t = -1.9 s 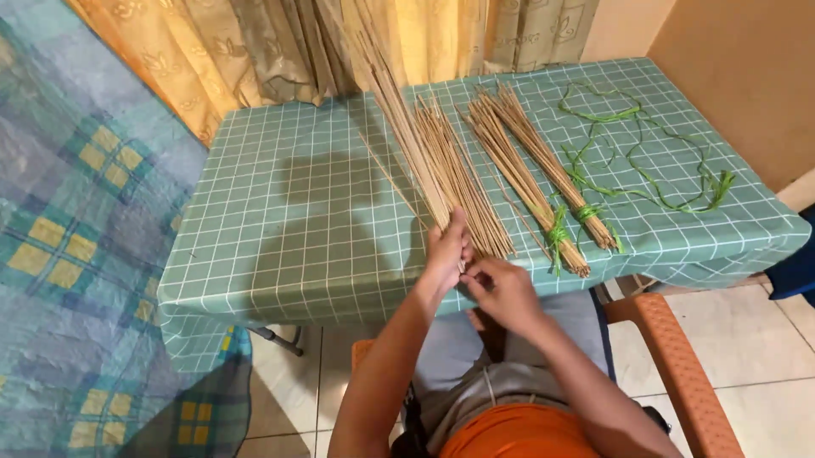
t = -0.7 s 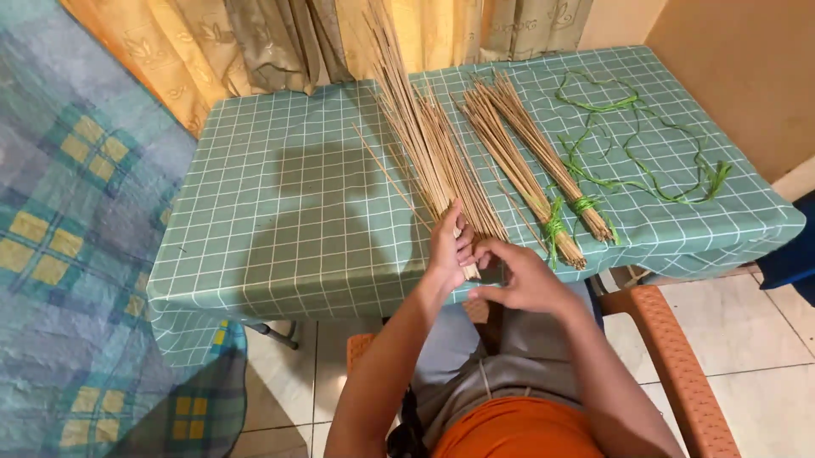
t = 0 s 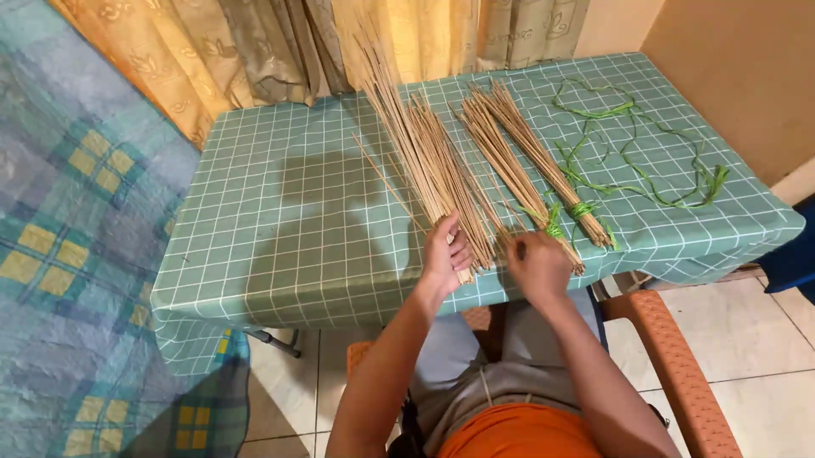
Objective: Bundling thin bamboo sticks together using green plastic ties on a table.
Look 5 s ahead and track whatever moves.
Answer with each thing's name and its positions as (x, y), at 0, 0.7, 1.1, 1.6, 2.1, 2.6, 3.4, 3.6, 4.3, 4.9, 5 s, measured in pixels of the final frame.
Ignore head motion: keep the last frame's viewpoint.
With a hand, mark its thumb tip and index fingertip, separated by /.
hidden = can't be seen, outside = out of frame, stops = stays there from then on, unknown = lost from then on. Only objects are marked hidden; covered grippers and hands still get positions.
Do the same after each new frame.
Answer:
untied bundle of bamboo sticks: (413, 159) (417, 152) (404, 156) (397, 156) (378, 156) (377, 154) (383, 157) (394, 158) (387, 156) (386, 165) (393, 165)
thin bamboo stick: hidden hidden hidden hidden (477, 189) (482, 183) (484, 161) (476, 131) (427, 167) hidden hidden
left hand: (454, 210)/(453, 232) (461, 207)/(459, 231) (442, 204)/(450, 235) (447, 204)/(446, 234) (438, 205)/(434, 233) (437, 208)/(432, 234) (442, 208)/(440, 230) (434, 201)/(456, 222) (451, 199)/(466, 226) (443, 202)/(440, 237) (452, 203)/(451, 240)
right hand: (514, 245)/(519, 244) (460, 279)/(463, 279) (468, 295)/(481, 288) (473, 288)/(477, 276) (499, 252)/(514, 242) (523, 233)/(523, 238) (534, 229)/(535, 233) (532, 235)/(535, 238) (466, 277)/(464, 278) (473, 290)/(473, 261) (479, 285)/(480, 260)

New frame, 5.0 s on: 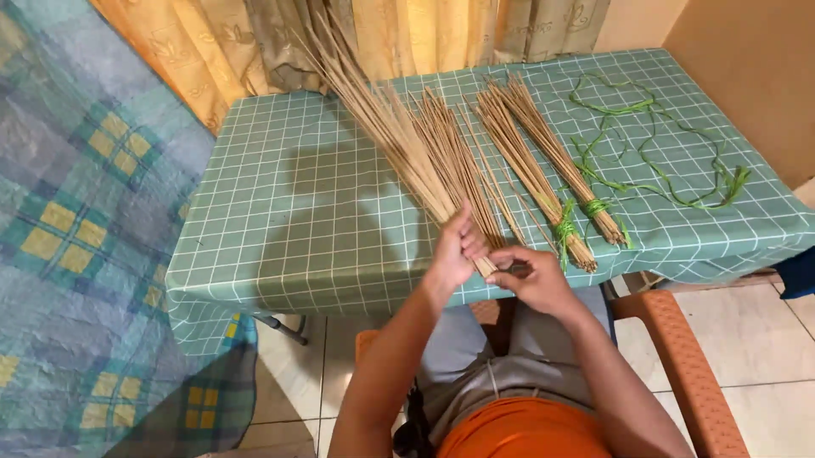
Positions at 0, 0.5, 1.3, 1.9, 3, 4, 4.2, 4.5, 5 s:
untied bundle of bamboo sticks: (407, 155) (437, 151) (421, 153) (428, 151) (429, 156) (417, 155) (414, 155) (426, 157) (429, 157)
thin bamboo stick: hidden (491, 175) (501, 156) (452, 168) hidden hidden hidden hidden hidden
left hand: (465, 195)/(463, 233) (467, 196)/(465, 233) (462, 200)/(459, 230) (474, 196)/(480, 225) (478, 204)/(466, 233) (465, 201)/(458, 227) (463, 202)/(458, 228) (469, 199)/(474, 225) (462, 192)/(462, 227)
right hand: (489, 278)/(490, 254) (511, 247)/(530, 238) (545, 221)/(546, 228) (476, 269)/(474, 271) (482, 280)/(490, 263) (532, 245)/(536, 245) (538, 234)/(536, 231) (534, 241)/(540, 232) (478, 287)/(486, 273)

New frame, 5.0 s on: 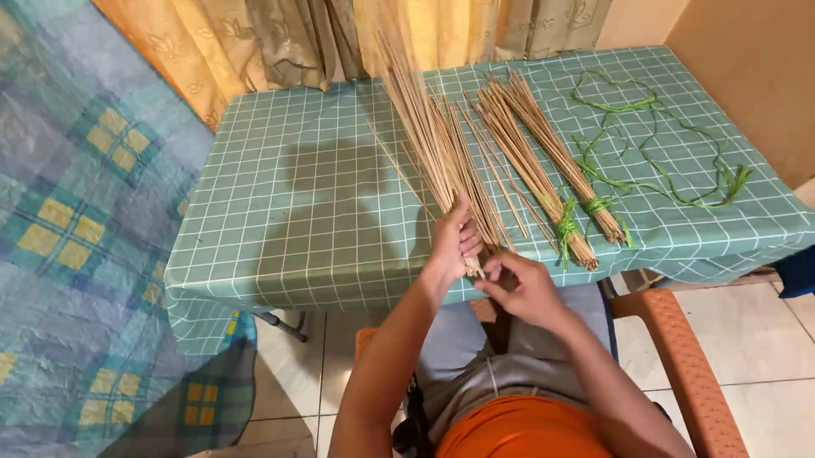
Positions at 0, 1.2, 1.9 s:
thin bamboo stick: (504, 176) (493, 166) (505, 140)
left hand: (463, 188)/(463, 224) (479, 202)/(468, 222) (467, 197)/(457, 220)
right hand: (478, 284)/(487, 271) (524, 217)/(537, 220) (535, 219)/(536, 225)

